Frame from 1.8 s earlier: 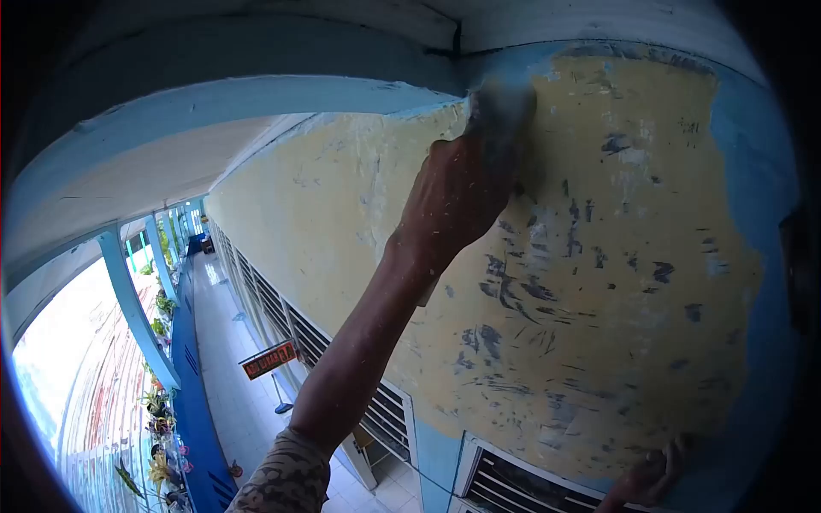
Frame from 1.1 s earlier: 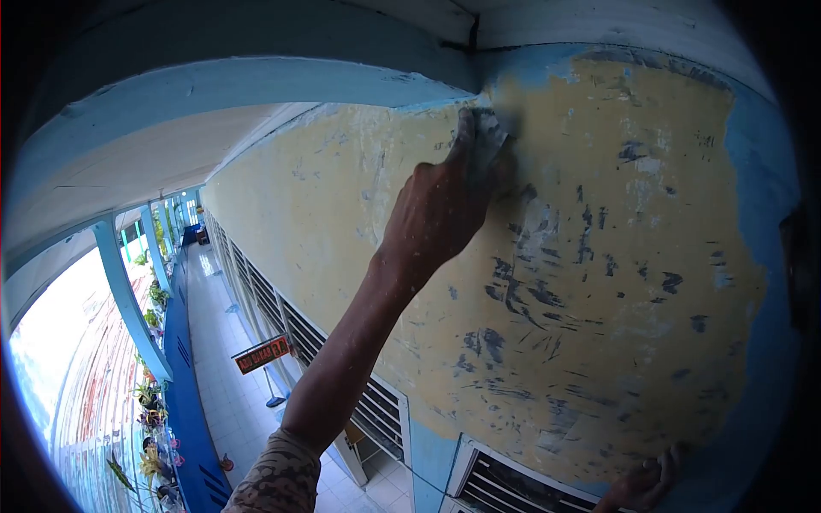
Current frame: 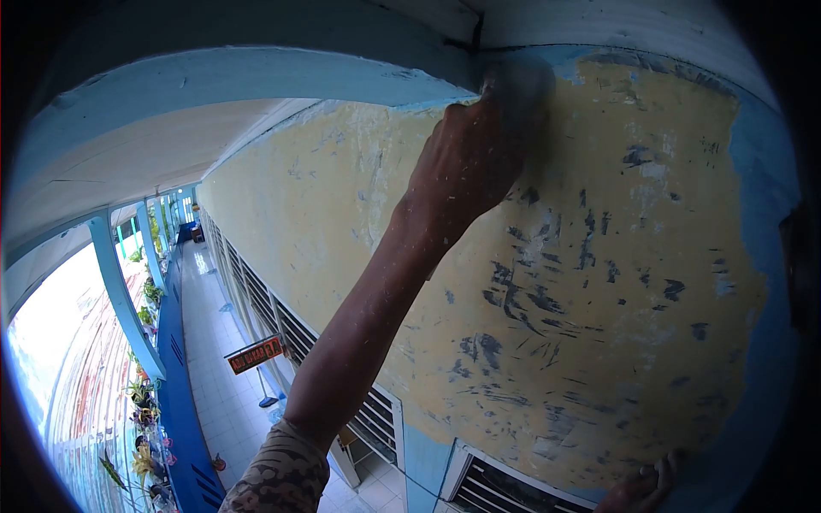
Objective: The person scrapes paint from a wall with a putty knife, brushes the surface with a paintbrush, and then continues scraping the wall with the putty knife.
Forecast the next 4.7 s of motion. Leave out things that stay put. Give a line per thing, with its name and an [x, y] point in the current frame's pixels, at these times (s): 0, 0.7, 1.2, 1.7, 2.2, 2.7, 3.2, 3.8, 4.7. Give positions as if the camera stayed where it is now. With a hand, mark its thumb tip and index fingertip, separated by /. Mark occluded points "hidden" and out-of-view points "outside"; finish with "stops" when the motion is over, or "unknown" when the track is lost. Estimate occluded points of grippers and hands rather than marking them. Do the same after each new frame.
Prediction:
paint-caked putty knife: [488, 147] [485, 163] [485, 170] [491, 167] [495, 159] [498, 175] [490, 155] [491, 148] [487, 155]
left hand: [530, 123]/[496, 91] [529, 133]/[492, 93] [539, 133]/[494, 99] [537, 135]/[485, 99] [542, 123]/[491, 95] [539, 135]/[490, 107] [532, 121]/[483, 97] [536, 115]/[492, 100] [531, 130]/[487, 103]

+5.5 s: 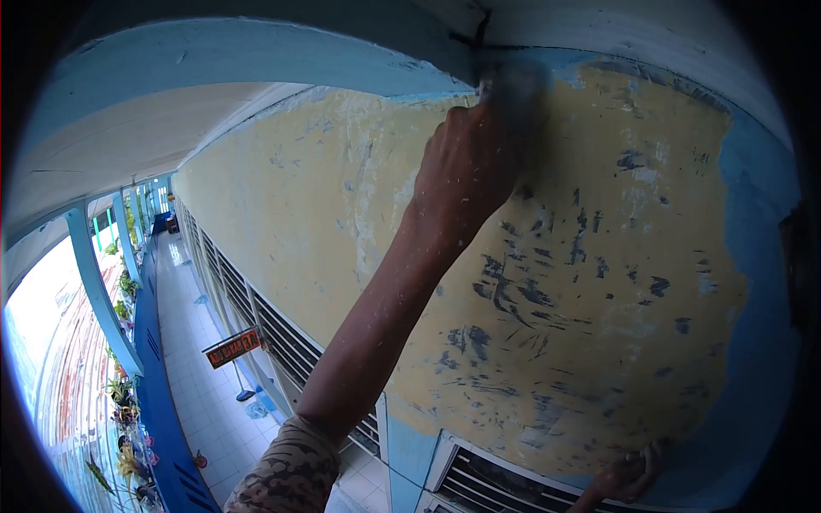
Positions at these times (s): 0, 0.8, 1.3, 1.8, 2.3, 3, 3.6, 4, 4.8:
paint-caked putty knife: [488, 151] [493, 188] [492, 184] [474, 186] [462, 214] [478, 180] [526, 315] [535, 199] [533, 164]
left hand: [535, 127]/[488, 97] [543, 145]/[493, 110] [542, 159]/[500, 120] [521, 166]/[482, 117] [502, 190]/[472, 139] [525, 168]/[485, 112] [501, 331]/[503, 263] [531, 339]/[519, 226] [581, 306]/[535, 309]
right hand: [644, 455]/[648, 447] [644, 456]/[651, 447] [642, 456]/[649, 449] [645, 456]/[649, 449] [645, 455]/[650, 448] [648, 453]/[649, 446] [547, 304]/[544, 256] [558, 158]/[532, 125] [545, 110]/[520, 82]

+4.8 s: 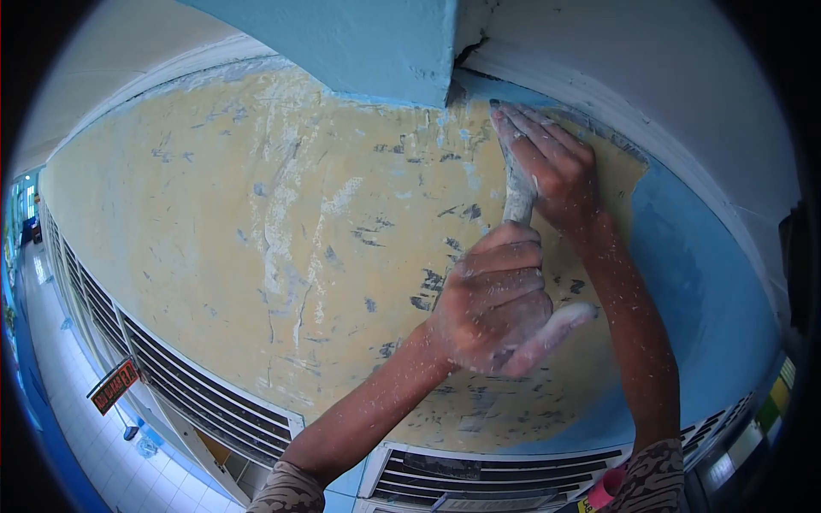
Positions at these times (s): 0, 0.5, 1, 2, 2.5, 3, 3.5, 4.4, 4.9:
paint-caked putty knife: [520, 199] [508, 201] [513, 205] [513, 193] [515, 192] [514, 188] [505, 163] [489, 171] [492, 175]
left hand: [571, 315]/[535, 321] [549, 291]/[526, 314] [559, 302]/[534, 327] [565, 269]/[539, 292] [572, 275]/[560, 304] [575, 276]/[550, 311] [547, 249]/[534, 273] [546, 254]/[530, 286] [548, 271]/[521, 303]
right hand: [516, 146]/[503, 116] [505, 146]/[491, 119] [509, 146]/[496, 123] [511, 129]/[494, 106] [517, 137]/[500, 114] [514, 146]/[501, 120] [509, 126]/[495, 104] [495, 126]/[483, 113] [492, 131]/[483, 116]

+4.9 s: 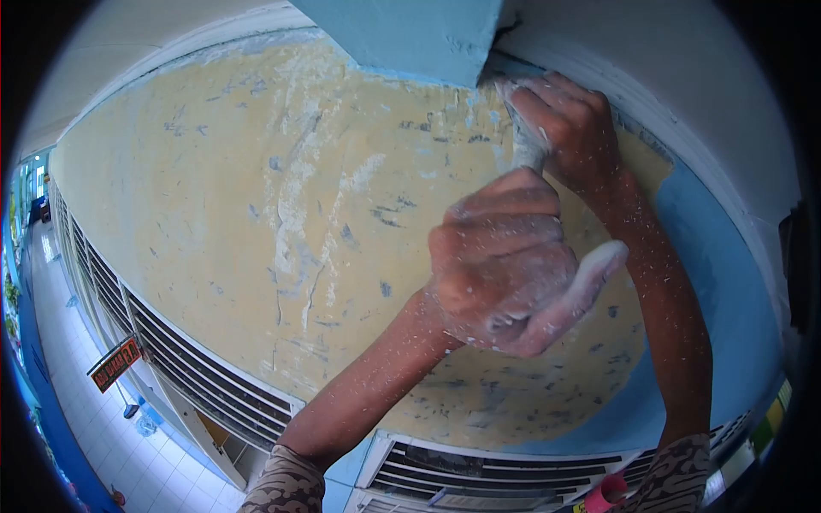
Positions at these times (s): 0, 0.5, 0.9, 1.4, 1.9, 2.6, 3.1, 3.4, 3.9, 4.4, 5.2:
paint-caked putty knife: [527, 156] [521, 139] [522, 157] [525, 140] [532, 141] [518, 165] [519, 172] [551, 183] [586, 163] [589, 171] [567, 204]
left hand: [586, 259]/[556, 292] [585, 225]/[558, 261] [583, 240]/[547, 276] [591, 226]/[554, 273] [600, 229]/[556, 269] [576, 251]/[538, 290] [575, 263]/[542, 306] [599, 271]/[574, 300] [629, 261]/[641, 272] [636, 273]/[647, 288] [631, 288]/[594, 320]
right hand: [525, 115]/[516, 99] [520, 96]/[516, 87] [522, 115]/[513, 104] [525, 103]/[516, 87] [529, 100]/[521, 85] [521, 101]/[510, 85] [522, 118]/[516, 109] [550, 130]/[542, 111] [575, 122]/[570, 104] [571, 124]/[565, 106] [557, 127]/[549, 110]

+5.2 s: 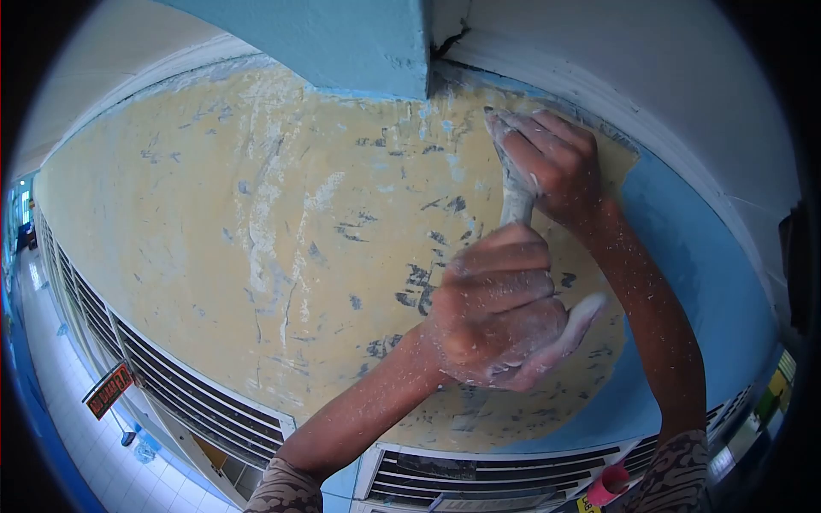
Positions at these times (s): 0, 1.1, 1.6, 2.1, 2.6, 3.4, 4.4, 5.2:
paint-caked putty knife: [517, 205] [513, 162] [508, 151] [506, 149] [498, 184] [558, 196] [559, 176] [523, 170]
left hand: [584, 283]/[549, 318] [580, 248]/[578, 271] [579, 234]/[539, 273] [571, 226]/[557, 259] [552, 247]/[528, 285] [606, 267]/[610, 297] [628, 263]/[595, 293] [595, 247]/[557, 276]
right hand: [508, 130]/[498, 114] [503, 118]/[498, 106] [503, 108]/[494, 97] [500, 106]/[494, 94] [502, 122]/[490, 108] [549, 130]/[543, 115] [541, 123]/[535, 110] [508, 122]/[505, 107]

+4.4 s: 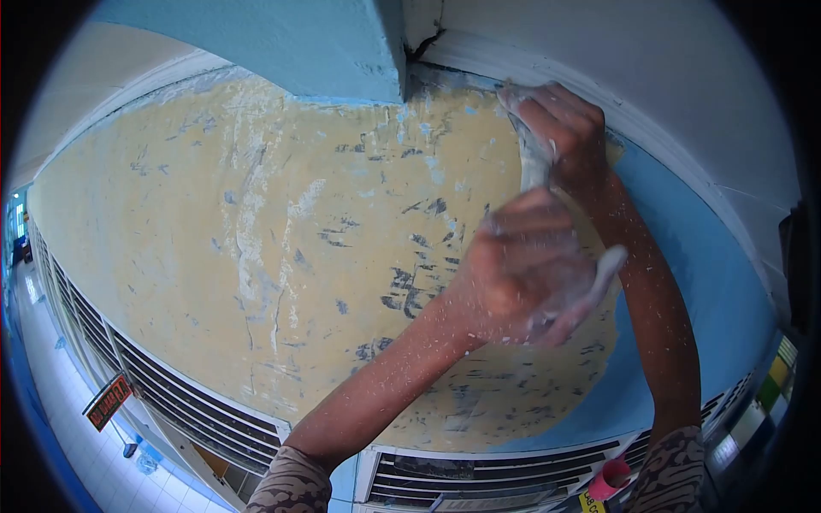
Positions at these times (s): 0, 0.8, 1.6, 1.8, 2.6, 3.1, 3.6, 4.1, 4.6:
paint-caked putty knife: [535, 173] [497, 169] [464, 177] [443, 392] [508, 507] [498, 512] [620, 339] [636, 150] [633, 145]
left hand: [607, 259]/[574, 291] [570, 244]/[532, 275] [533, 259]/[489, 297] outside/[469, 502] [584, 230]/[573, 152] [430, 392]/[416, 328] [383, 437]/[341, 393] stops
right hand: [518, 121]/[512, 108] [484, 121]/[480, 107] [468, 128]/[462, 119] [434, 332]/[433, 325] [460, 512]/[467, 502] [451, 512]/outside [587, 318]/[593, 310] [584, 128]/[605, 121] [575, 123]/[599, 110]

